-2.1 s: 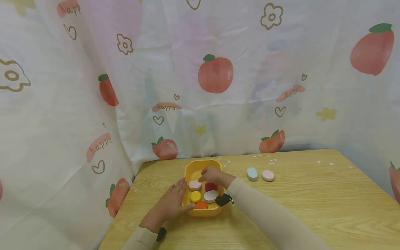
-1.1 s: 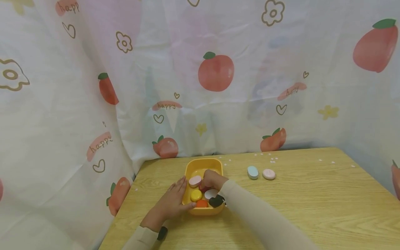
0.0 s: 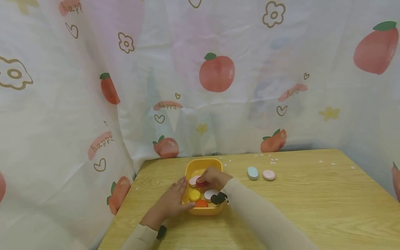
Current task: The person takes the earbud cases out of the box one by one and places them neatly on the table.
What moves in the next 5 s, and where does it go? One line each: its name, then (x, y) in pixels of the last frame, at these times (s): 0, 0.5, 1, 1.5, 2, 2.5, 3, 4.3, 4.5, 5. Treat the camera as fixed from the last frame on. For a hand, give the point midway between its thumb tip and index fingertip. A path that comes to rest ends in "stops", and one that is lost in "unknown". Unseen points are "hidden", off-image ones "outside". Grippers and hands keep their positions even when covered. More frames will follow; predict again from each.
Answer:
magenta earbud case: (202, 185) (200, 182) (201, 181) (205, 179) (209, 177) (217, 174) (224, 174) (249, 170) (254, 170) (266, 171)
right hand: (204, 183) (205, 182) (205, 179) (209, 177) (213, 175) (222, 171) (229, 172) (254, 168) (258, 167) (269, 168)

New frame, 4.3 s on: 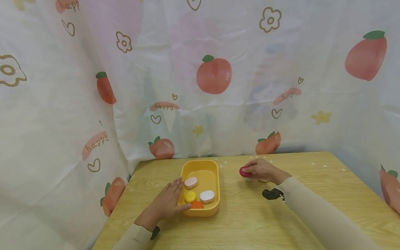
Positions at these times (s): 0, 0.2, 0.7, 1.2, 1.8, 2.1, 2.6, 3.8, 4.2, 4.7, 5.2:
magenta earbud case: (245, 172) (250, 172) (261, 172) (268, 172) (276, 171) (279, 172) (280, 174) stops
right hand: (249, 169) (253, 168) (264, 169) (272, 169) (281, 169) (283, 170) (285, 172) (285, 173) (285, 174) (286, 175) (284, 170)

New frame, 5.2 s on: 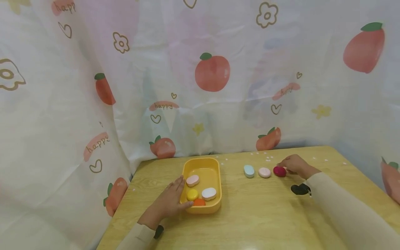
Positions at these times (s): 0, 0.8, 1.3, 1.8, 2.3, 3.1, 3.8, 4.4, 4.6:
right hand: (285, 165) (263, 158) (245, 156) (232, 156) (224, 158) (211, 168) (206, 170) (203, 177) (203, 177)

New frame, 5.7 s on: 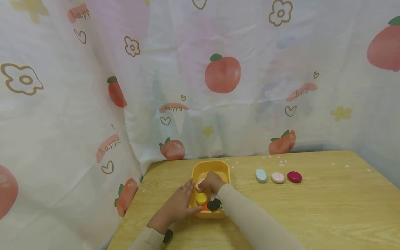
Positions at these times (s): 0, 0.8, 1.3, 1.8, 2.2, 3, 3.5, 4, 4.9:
pale pink oval earbud case: (201, 185) (203, 181) (204, 179) (204, 176) (206, 173) (210, 172) (216, 171) (223, 169) (237, 167)
right hand: (208, 187) (210, 182) (213, 177) (210, 176) (212, 174) (217, 171) (225, 169) (231, 166) (244, 166)

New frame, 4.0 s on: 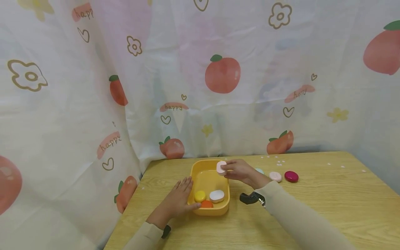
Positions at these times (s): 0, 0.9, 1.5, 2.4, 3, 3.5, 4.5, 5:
pale pink oval earbud case: (221, 167) (235, 165) (245, 166) (261, 166) (274, 166) (282, 167) (297, 168) (304, 167)
right hand: (229, 165) (242, 165) (252, 164) (269, 164) (281, 163) (289, 163) (304, 165) (311, 165)

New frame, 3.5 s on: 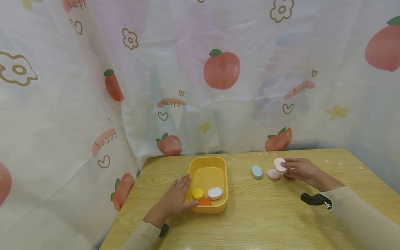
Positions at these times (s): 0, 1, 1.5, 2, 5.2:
pale pink oval earbud case: (281, 165) (297, 166) (303, 165) (306, 168) hidden
right hand: (288, 161) (303, 163) (310, 163) (314, 166) unknown

